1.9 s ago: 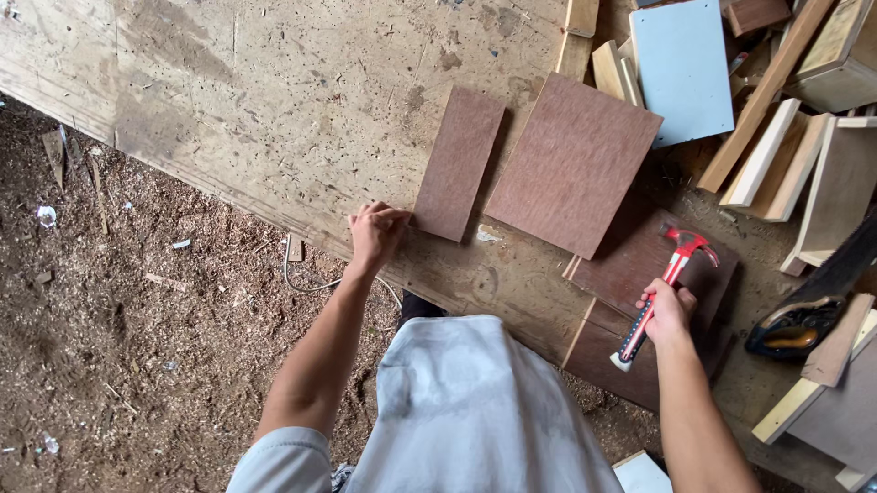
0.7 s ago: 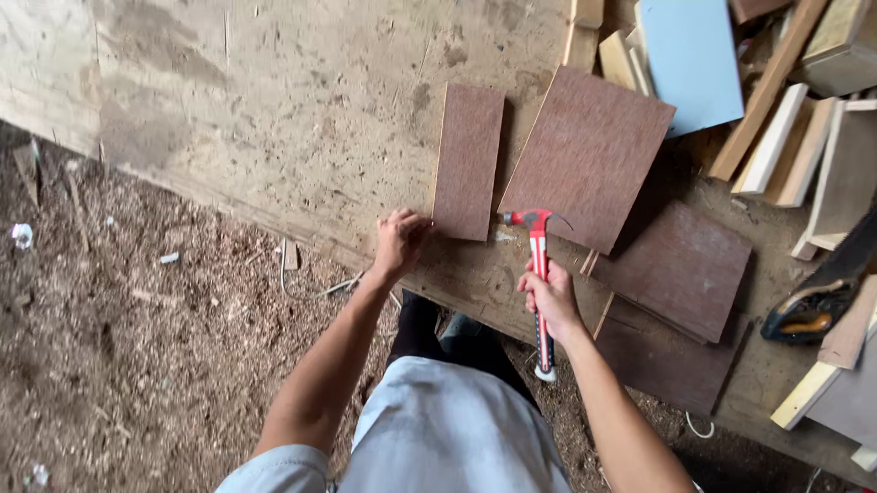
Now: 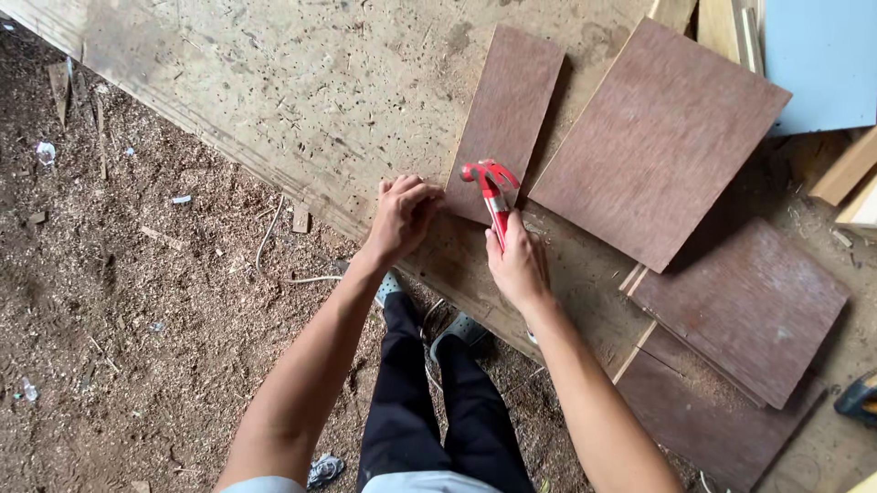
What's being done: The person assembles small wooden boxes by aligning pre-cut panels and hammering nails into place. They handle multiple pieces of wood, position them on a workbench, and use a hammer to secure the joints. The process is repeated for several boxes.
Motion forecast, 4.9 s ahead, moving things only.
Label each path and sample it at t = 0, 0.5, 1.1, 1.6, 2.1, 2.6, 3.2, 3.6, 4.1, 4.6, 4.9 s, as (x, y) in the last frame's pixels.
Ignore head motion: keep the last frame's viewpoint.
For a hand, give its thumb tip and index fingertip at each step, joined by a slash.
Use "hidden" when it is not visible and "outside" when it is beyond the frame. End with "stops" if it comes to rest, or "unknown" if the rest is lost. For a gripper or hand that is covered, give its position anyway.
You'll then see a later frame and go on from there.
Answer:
red claw hammer: (504, 233) (499, 224) (504, 222) (506, 223) (508, 225) (485, 246) (496, 244) (496, 246) (492, 244) (484, 246) (488, 253)
right hand: (488, 227)/(500, 222) (494, 225)/(498, 223) (496, 220)/(499, 221) (500, 221)/(503, 221) (490, 218)/(500, 229) (476, 247)/(488, 254) (485, 246)/(490, 255) (484, 247)/(497, 256) (483, 245)/(492, 257) (474, 246)/(484, 256) (476, 252)/(485, 250)

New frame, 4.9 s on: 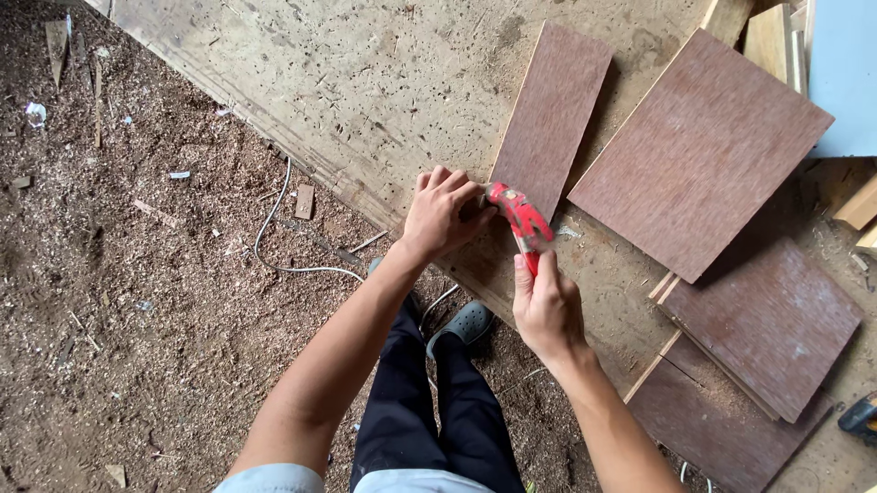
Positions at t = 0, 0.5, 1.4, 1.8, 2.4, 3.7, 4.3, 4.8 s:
red claw hammer: (532, 262) (537, 257) (550, 270) (557, 279) (553, 278) (675, 331) (692, 329) (757, 338)
narrow brown plywood panel: (551, 125) (551, 125) (551, 125) (551, 125) (551, 125) (551, 125) (534, 97) (733, 235)
left hand: (491, 215)/(483, 192) (487, 220)/(497, 191) (489, 225)/(495, 196) (493, 225)/(495, 200) (493, 226)/(497, 201) (487, 173)/(485, 147) (521, 130)/(494, 118) (702, 240)/(684, 219)
right hand: (520, 259)/(526, 258) (529, 258)/(534, 266) (539, 267)/(536, 267) (544, 277)/(547, 286) (544, 279)/(539, 270) (678, 311)/(660, 320) (698, 310)/(688, 339) (712, 248)/(693, 249)

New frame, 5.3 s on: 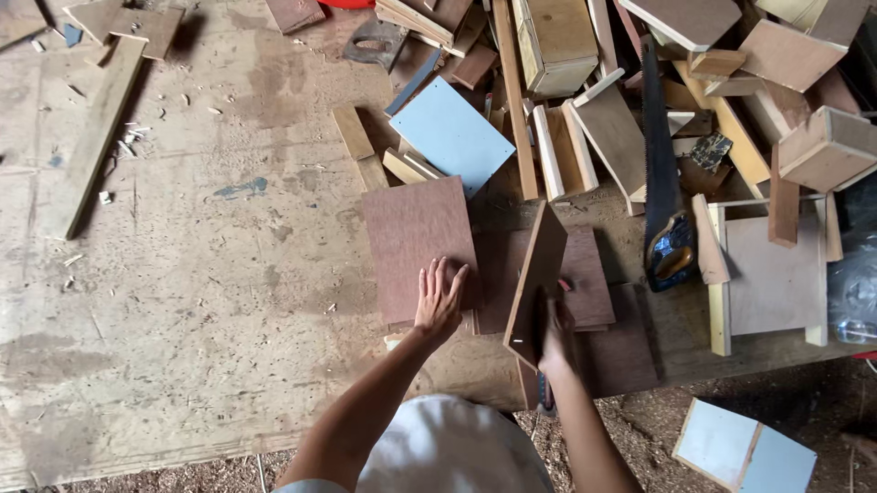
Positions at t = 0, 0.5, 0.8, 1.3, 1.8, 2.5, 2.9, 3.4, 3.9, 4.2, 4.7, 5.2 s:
narrow brown plywood panel: (536, 283) (503, 268) (425, 241) (407, 247) (406, 249) (406, 247) (402, 248) stops
wide brown plywood panel: (419, 249) (398, 253) (377, 246) (375, 263) (373, 263) (367, 263) (368, 263) (364, 265) (363, 263) (364, 262) (360, 264) (371, 249)
left hand: (455, 312)/(464, 264) (422, 313)/(421, 277) (401, 324)/(383, 279) (404, 330)/(385, 288) (407, 332)/(386, 290) (407, 332)/(383, 290) (408, 328)/(382, 289) (407, 328)/(379, 289) (407, 327)/(381, 289) (407, 327)/(381, 289) (410, 341)/(380, 293) (375, 254)/(373, 225)
right hand: (547, 293)/(538, 286) (512, 278)/(520, 278) (426, 282)/(460, 247) (403, 276)/(448, 224) (406, 281)/(454, 221) (407, 281)/(458, 222) (402, 281)/(454, 224) (404, 279)/(454, 225) (402, 281)/(449, 223) (403, 280)/(451, 223) (402, 280)/(449, 222) (398, 280)/(439, 221)

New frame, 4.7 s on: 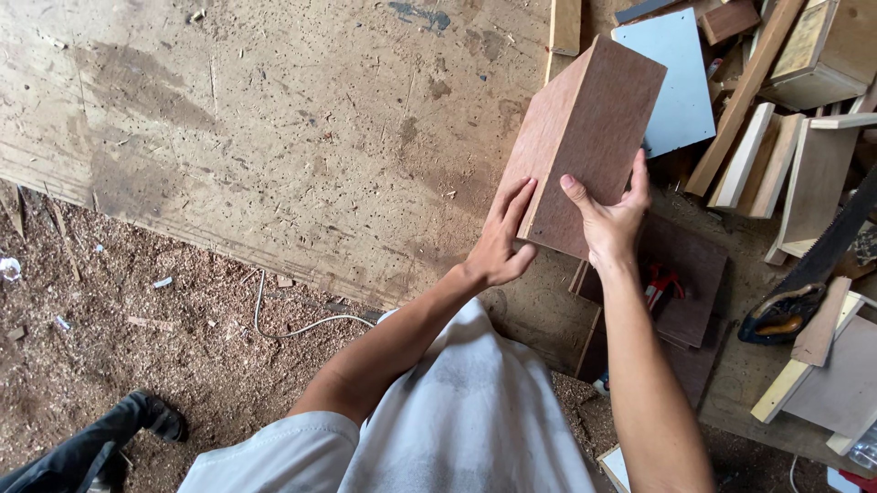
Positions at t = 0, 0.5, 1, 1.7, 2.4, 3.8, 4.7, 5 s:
red claw hammer: (652, 300) (652, 300) (652, 300) (652, 300) (652, 300) (652, 300) (635, 315) (671, 292)
wide brown plywood panel: (540, 141) (545, 130) (539, 126) (542, 122) (540, 128) (539, 130) (534, 132) (540, 125)
left hand: (527, 245)/(528, 183) (550, 139)/(550, 105) (522, 134)/(546, 114) (521, 134)/(551, 119) (570, 126)/(548, 108) (564, 119)/(544, 98) (563, 112)/(545, 83) (567, 110)/(548, 87)
right hand: (566, 182)/(636, 148) (564, 180)/(630, 141) (559, 178)/(628, 143) (564, 180)/(635, 146) (560, 180)/(631, 144) (569, 186)/(623, 154) (623, 296)/(638, 294) (649, 267)/(666, 267)

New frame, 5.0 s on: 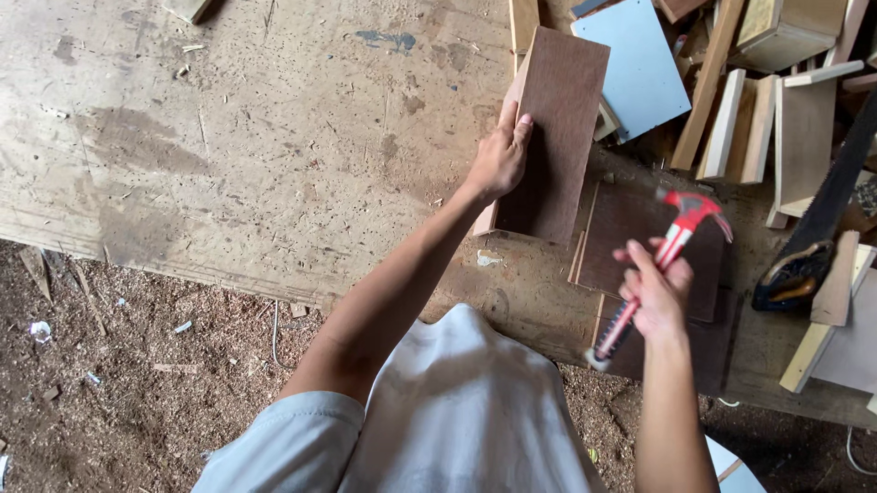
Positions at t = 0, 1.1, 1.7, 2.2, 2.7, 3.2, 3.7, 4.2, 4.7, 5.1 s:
red claw hammer: (652, 271) (584, 239) (590, 255) (558, 273) (550, 284) (573, 288) (587, 296) (588, 299) (548, 279) (566, 288)
right hand: (634, 250)/(651, 248) (551, 226)/(581, 221) (582, 221)/(587, 238) (550, 266)/(552, 264) (548, 282)/(550, 286) (565, 302)/(564, 292) (571, 302)/(567, 287) (561, 296)/(559, 296) (529, 278)/(534, 271) (546, 288)/(549, 281)

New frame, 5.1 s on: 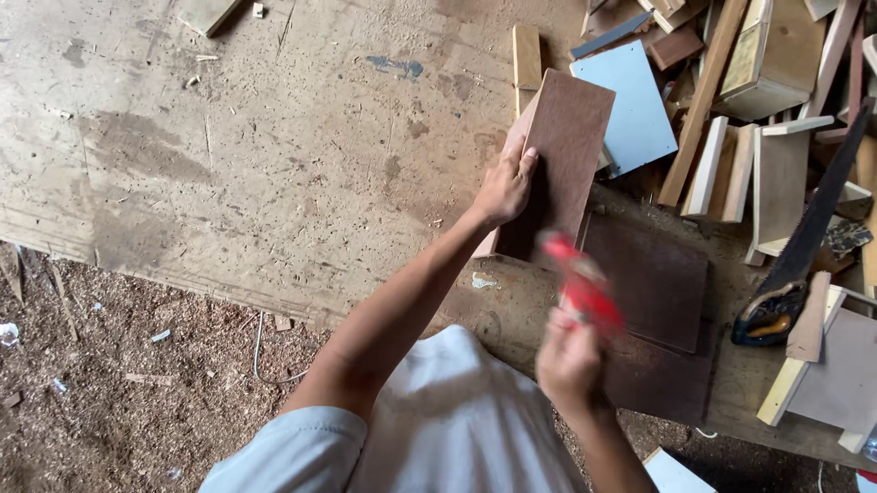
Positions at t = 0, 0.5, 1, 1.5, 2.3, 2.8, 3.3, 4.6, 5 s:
red claw hammer: (575, 304) (537, 296) (533, 296) (534, 297) (583, 261) (582, 262) (597, 285) (598, 294) (594, 296)
narrow brown plywood panel: (555, 170) (558, 175) (555, 173) (552, 174) (548, 172) (557, 174) (585, 195) (591, 209) (591, 210)
wide brown plywood panel: (510, 157) (511, 161) (509, 159) (506, 159) (502, 172) (507, 177) (521, 190) (531, 194) (531, 193)
left hand: (532, 149)/(519, 133) (532, 150)/(521, 137) (532, 151)/(522, 135) (530, 150)/(518, 134) (501, 274)/(490, 218) (495, 252)/(493, 210) (528, 266)/(532, 230) (529, 276)/(536, 239) (527, 272)/(546, 244)
right hand: (549, 307)/(550, 301) (532, 289)/(536, 289) (519, 296)/(525, 295) (526, 299)/(526, 301) (560, 233)/(581, 245) (560, 234)/(579, 245) (585, 256)/(596, 262) (584, 269)/(597, 275) (581, 268)/(591, 275)

